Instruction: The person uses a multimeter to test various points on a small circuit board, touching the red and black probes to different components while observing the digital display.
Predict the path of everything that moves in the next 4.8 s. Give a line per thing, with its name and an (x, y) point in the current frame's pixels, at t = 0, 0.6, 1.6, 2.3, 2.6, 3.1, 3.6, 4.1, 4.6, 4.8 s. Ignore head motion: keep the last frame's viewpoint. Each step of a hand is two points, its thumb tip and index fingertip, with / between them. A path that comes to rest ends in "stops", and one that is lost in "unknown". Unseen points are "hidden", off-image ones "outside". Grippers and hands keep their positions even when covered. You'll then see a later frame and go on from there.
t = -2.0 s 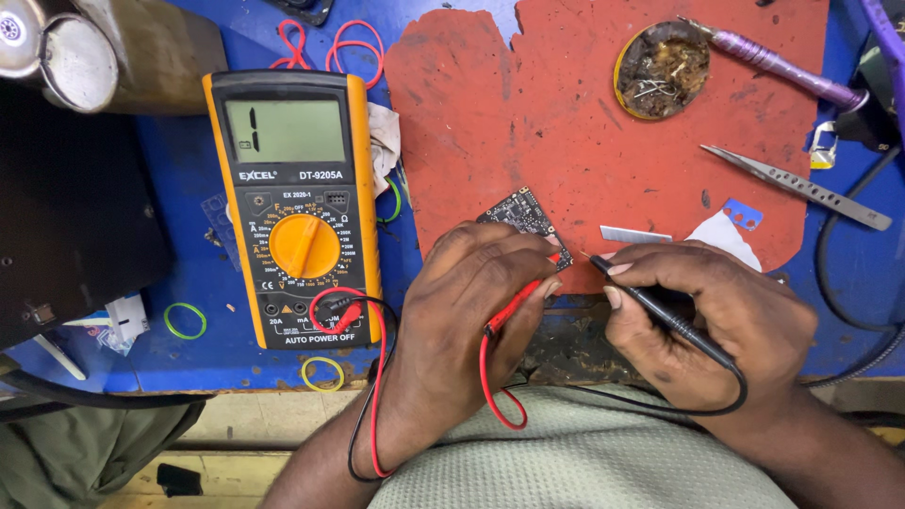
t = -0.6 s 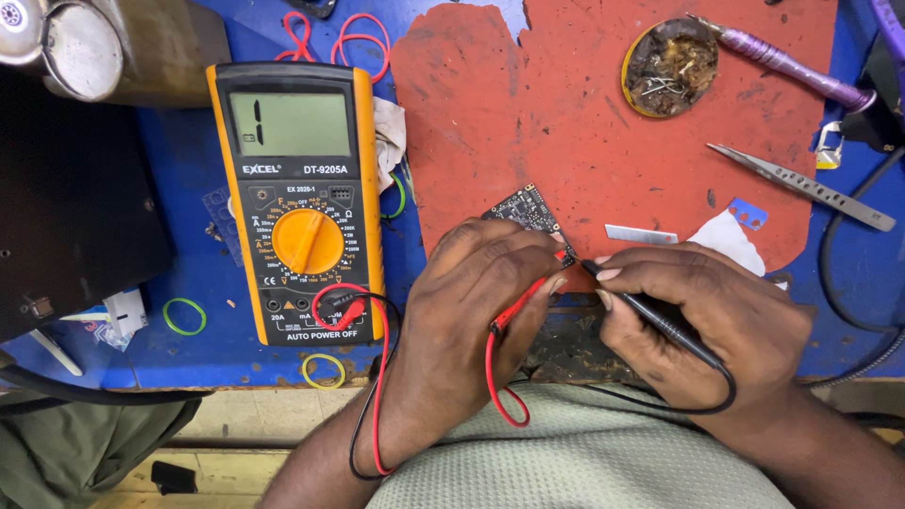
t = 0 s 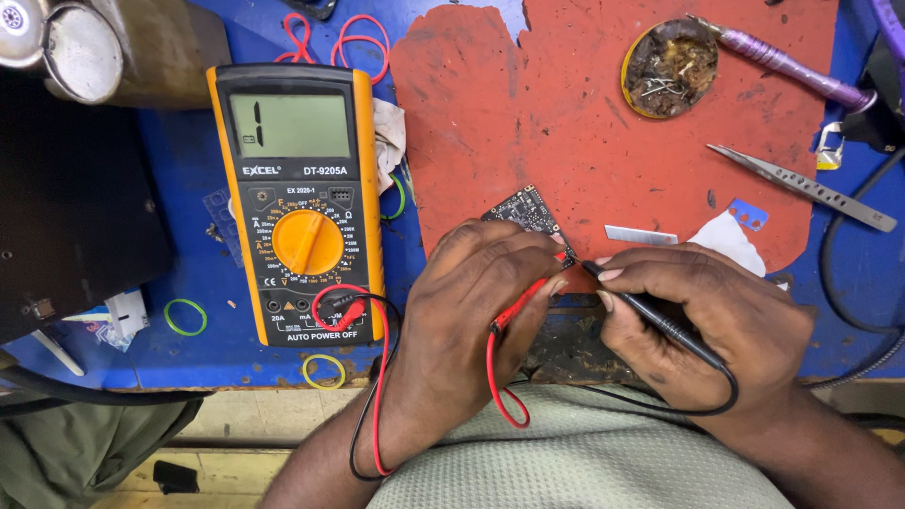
black multimeter probe: (651, 312) (645, 310) (645, 309) (641, 310) (641, 309) (641, 309) (642, 309) (644, 302) stops
right hand: (604, 289)/(623, 274) (603, 290)/(618, 269) (605, 290)/(615, 272) (597, 292)/(613, 272) (598, 290)/(613, 271) (597, 290)/(613, 270) (598, 291)/(609, 270) (604, 286)/(622, 260) stops

